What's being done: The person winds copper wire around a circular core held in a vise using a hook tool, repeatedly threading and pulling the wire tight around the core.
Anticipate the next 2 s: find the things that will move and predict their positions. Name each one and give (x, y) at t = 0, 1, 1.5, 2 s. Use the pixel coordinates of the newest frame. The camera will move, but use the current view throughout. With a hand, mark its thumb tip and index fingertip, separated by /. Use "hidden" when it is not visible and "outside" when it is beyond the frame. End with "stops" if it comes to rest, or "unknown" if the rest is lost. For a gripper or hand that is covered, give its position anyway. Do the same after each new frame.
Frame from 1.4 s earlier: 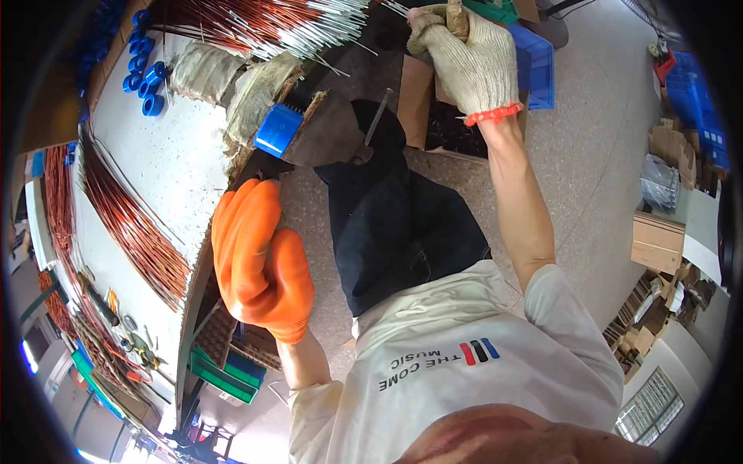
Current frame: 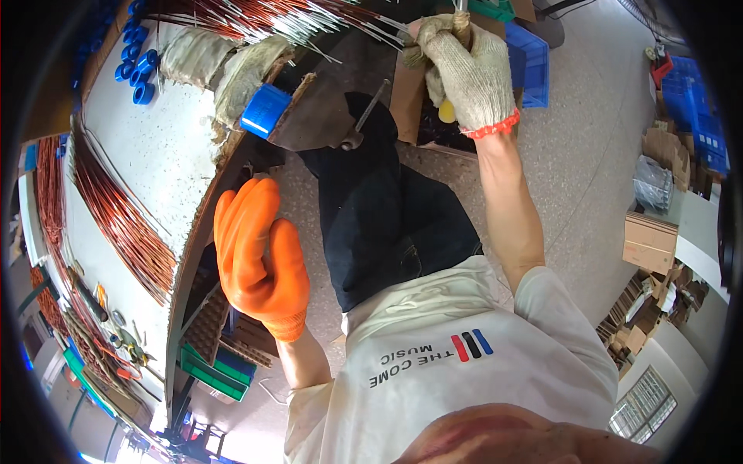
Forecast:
hook tool with wrapped handle: (462, 21) (471, 25) (467, 26) (599, 132)
small bunch of copper wire strands: (354, 14) (366, 20) (376, 9) (437, 42)
left hand: (276, 225)/(268, 192) (374, 229)/(372, 204) (398, 230)/(395, 201) (466, 116)/(469, 100)
right hand: (422, 30)/(412, 30) (429, 37)/(424, 29) (440, 50)/(436, 43) (543, 132)/(531, 133)

